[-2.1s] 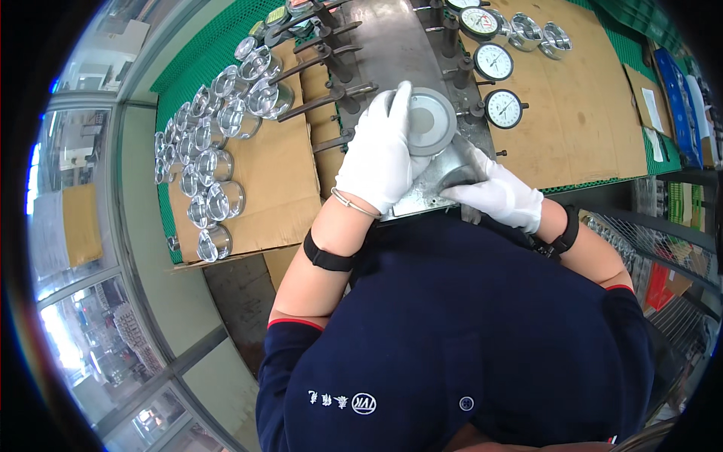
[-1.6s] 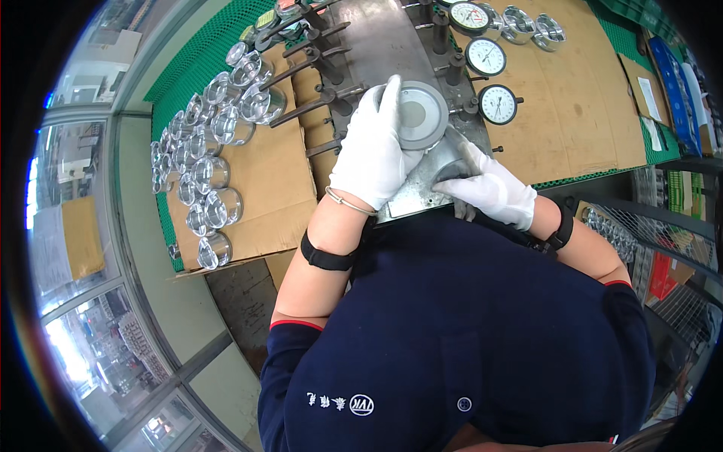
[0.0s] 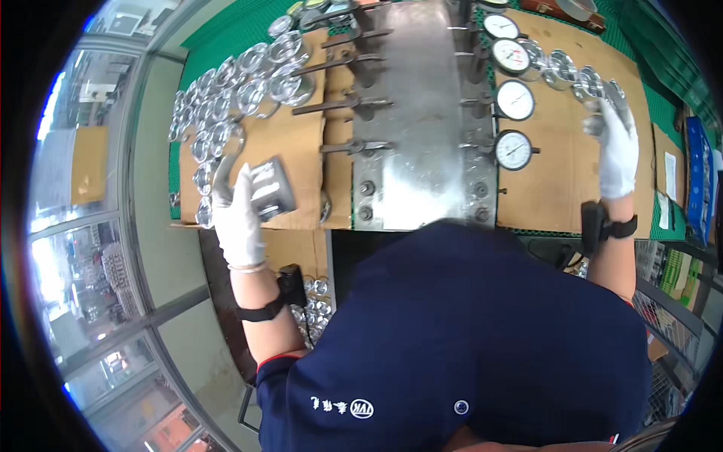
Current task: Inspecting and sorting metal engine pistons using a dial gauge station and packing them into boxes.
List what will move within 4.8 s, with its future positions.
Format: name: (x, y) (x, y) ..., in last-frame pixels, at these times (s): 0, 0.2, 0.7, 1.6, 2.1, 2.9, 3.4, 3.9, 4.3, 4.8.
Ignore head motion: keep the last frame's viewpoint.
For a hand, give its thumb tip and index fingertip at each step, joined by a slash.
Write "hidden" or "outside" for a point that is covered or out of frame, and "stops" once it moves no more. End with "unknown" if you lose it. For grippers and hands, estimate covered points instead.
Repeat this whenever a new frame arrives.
silver metal piston: (267, 189) (385, 203) (423, 174) (427, 146) (468, 192) (613, 122) (621, 129) (621, 129) (621, 129) (614, 128)
silver metal piston: (204, 177) (204, 177) (204, 177) (204, 177) (204, 177) (204, 177) (214, 179) (230, 176) (238, 173) (289, 207)
silver metal piston: (207, 212) (207, 212) (207, 212) (207, 212) (207, 212) (207, 212) (207, 212) (195, 190) (215, 196) (246, 203)
silver metal piston: (227, 138) (227, 138) (227, 138) (227, 138) (227, 138) (227, 138) (227, 138) (227, 138) (233, 136) (284, 160)
silver metal piston: (203, 146) (203, 146) (203, 146) (203, 146) (203, 146) (203, 146) (203, 146) (203, 146) (209, 146) (248, 159)
left hand: (244, 175)/(235, 164) (334, 183)/(339, 152) (425, 191)/(426, 127) (422, 167)/(423, 100) (438, 192)/(438, 149) (242, 218)/(231, 215) (210, 192)/(215, 173) (226, 177)/(212, 154) (233, 165)/(226, 140) (281, 187)/(271, 164)
right hand: (598, 106)/(592, 88) (426, 233)/(422, 134) (447, 206)/(442, 131) (437, 212)/(457, 156) (477, 199)/(474, 150) (619, 129)/(615, 124) (619, 187)/(616, 181) (613, 201)/(610, 197) (605, 184)/(604, 177) (629, 122)/(624, 104)

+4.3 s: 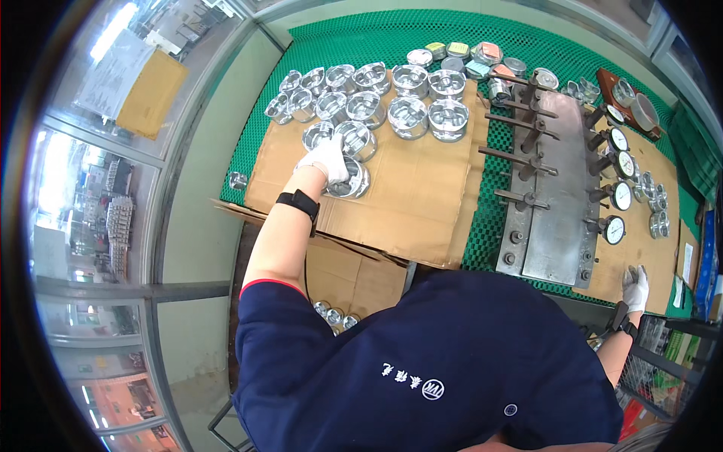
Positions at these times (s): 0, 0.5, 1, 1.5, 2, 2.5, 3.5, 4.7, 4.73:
silver metal piston: (348, 179) (420, 232) (575, 217) (565, 234) (571, 215) (571, 213) (646, 221) (654, 219) (654, 219)
silver metal piston: (331, 191) (369, 212) (371, 209) (371, 209) (371, 209) (371, 209) (381, 195) (566, 232) (567, 231)
silver metal piston: (356, 140) (428, 186) stops
silver metal piston: (320, 138) (385, 169) stops
left hand: (343, 169)/(340, 141) (413, 210)/(410, 184) (558, 224)/(551, 192) (550, 261)/(565, 202) (555, 235)/(574, 180) (554, 233)/(574, 178) (406, 195)/(377, 165) (543, 252)/(564, 204) (546, 252)/(567, 202)
right hand: (640, 268)/(639, 263) (670, 219)/(669, 204) (585, 236)/(581, 195) (558, 255)/(571, 204) (562, 269)/(567, 234) (560, 269)/(569, 231) (646, 233)/(642, 229) (554, 254)/(575, 201) (557, 254)/(578, 202)

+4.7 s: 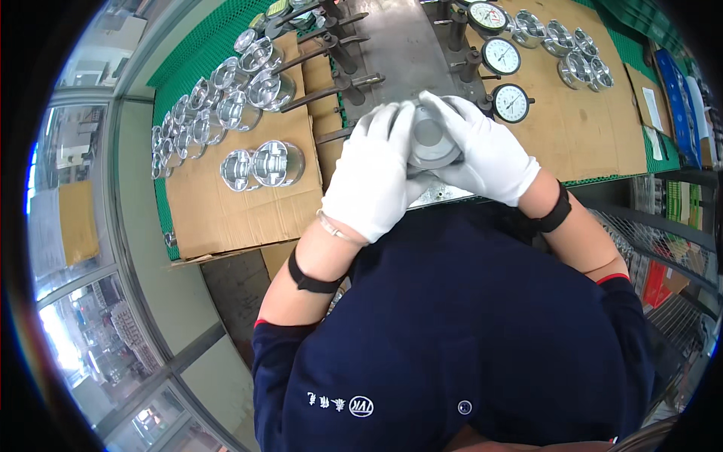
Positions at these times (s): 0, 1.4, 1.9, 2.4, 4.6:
silver metal piston: (430, 137) (499, 163) (546, 68) (546, 61) (546, 61)
silver metal piston: (277, 163) (277, 163) (274, 162) (348, 162) (592, 95)
left hand: (421, 171)/(410, 103) (420, 161)/(408, 125) (300, 159)/(276, 155) (308, 158)/(332, 151) (267, 156)/(237, 144)
right hand: (438, 166)/(429, 94) (525, 133)/(500, 97) (545, 73)/(540, 77) (500, 121)/(491, 72) (584, 108)/(582, 92)

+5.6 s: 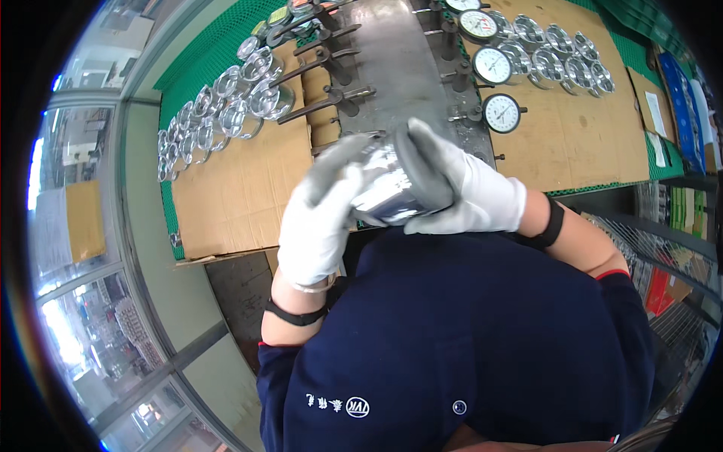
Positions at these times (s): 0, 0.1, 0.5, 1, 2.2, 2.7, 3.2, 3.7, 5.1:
silver metal piston: (398, 179) (419, 167) (426, 141) (421, 122) (612, 119) (600, 156) (600, 183) (608, 128) (612, 112)
silver metal piston: (271, 98) (271, 98) (271, 98) (271, 98) (271, 98) (267, 103) (272, 112) (284, 196) (417, 147)
silver metal piston: (239, 119) (239, 119) (239, 119) (239, 119) (234, 110) (238, 136) (242, 163) (248, 189) (245, 205)
silver metal piston: (261, 67) (261, 67) (261, 67) (261, 67) (261, 67) (263, 96) (266, 125) (270, 155) (270, 155)
silver metal piston: (230, 84) (230, 84) (230, 84) (230, 84) (228, 82) (229, 108) (231, 135) (235, 163) (236, 166)
left hand: (345, 169)/(348, 145) (378, 176)/(375, 146) (424, 170)/(414, 99) (415, 149)/(410, 82) (254, 100)/(236, 88) (262, 94)/(252, 77) (260, 100)/(255, 88) (262, 187)/(247, 169) (421, 176)/(402, 107)
right hand: (428, 214)/(408, 134) (426, 200)/(415, 114) (449, 179)/(449, 110) (440, 192)/(449, 140) (621, 134)/(605, 132) (599, 169)/(593, 157) (596, 186)/(590, 174) (606, 132)/(600, 130) (448, 184)/(442, 118)

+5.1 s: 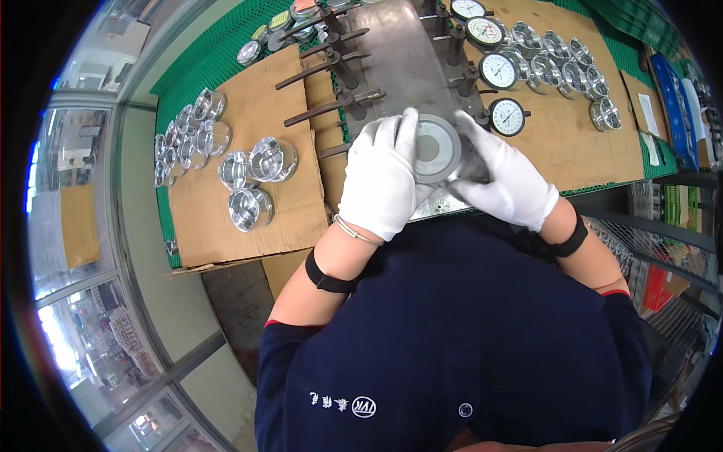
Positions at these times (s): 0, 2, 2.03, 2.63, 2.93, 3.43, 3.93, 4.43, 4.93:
silver metal piston: (430, 148) (584, 117) (583, 116) (588, 111) stops
silver metal piston: (250, 208) (248, 204) (248, 205) (420, 194) (434, 161) (435, 127) (434, 123) (565, 165) (556, 107)
left hand: (430, 178)/(413, 109) (263, 207)/(238, 194) (263, 207)/(238, 195) (365, 177)/(366, 140) (419, 186)/(414, 125) (432, 154)/(422, 89) (431, 149)/(421, 83) (324, 151)/(308, 126) (295, 161)/(269, 141)
right hand: (458, 186)/(452, 120) (583, 124)/(579, 126) (584, 120)/(580, 122) (435, 225)/(419, 131) (437, 186)/(428, 115) (451, 190)/(457, 140) (450, 187)/(456, 135) (577, 137)/(562, 105) (559, 115)/(552, 116)

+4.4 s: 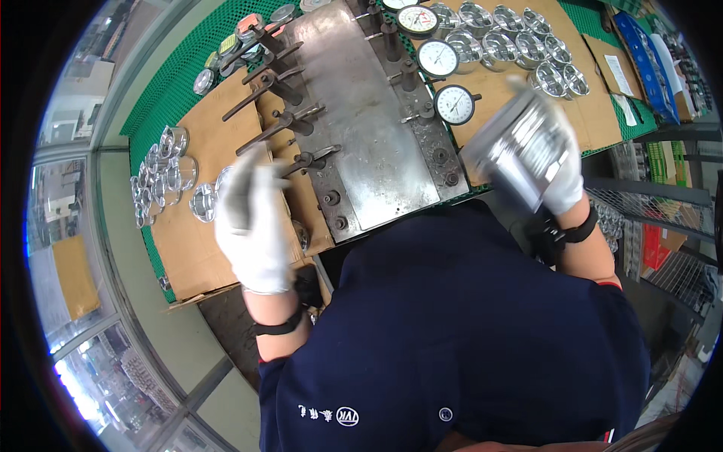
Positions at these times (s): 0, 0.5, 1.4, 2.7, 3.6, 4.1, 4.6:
silver metal piston: (520, 147) (514, 82) stops
silver metal piston: (230, 184) (243, 199) (375, 157) (438, 182) (478, 85) stops
silver metal piston: (206, 202) (206, 202) (206, 202) (206, 202) (234, 233) (379, 163) (374, 132)
left hand: (268, 182)/(252, 159) (258, 188)/(230, 173) (379, 190)/(351, 127) (382, 196)/(363, 144) (220, 215)/(205, 204) (352, 193)/(331, 148) (382, 161)/(354, 95)
right hand: (533, 111)/(512, 80) (520, 89)/(512, 90) (396, 182)/(372, 117) (451, 161)/(434, 113) (512, 91)/(510, 75) (390, 197)/(368, 119) (409, 194)/(406, 138)

